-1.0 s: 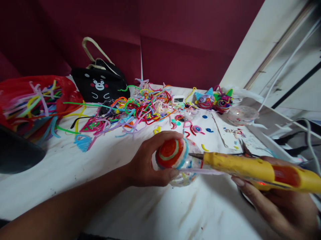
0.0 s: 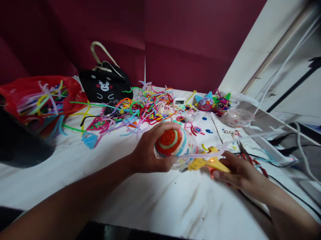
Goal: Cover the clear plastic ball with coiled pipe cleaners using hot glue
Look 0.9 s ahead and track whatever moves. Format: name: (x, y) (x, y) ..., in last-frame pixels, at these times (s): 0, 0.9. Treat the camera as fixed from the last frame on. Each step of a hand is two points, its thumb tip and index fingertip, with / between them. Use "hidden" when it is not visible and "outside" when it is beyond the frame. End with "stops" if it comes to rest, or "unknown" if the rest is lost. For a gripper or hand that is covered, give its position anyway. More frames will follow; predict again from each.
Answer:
clear plastic ball with coiled pipe cleaners: (175, 145) (177, 153)
yellow hot glue gun: (208, 162) (206, 174)
left hand: (172, 159)/(181, 130) (175, 164)/(187, 138)
right hand: (213, 169)/(211, 159) (216, 155)/(225, 128)

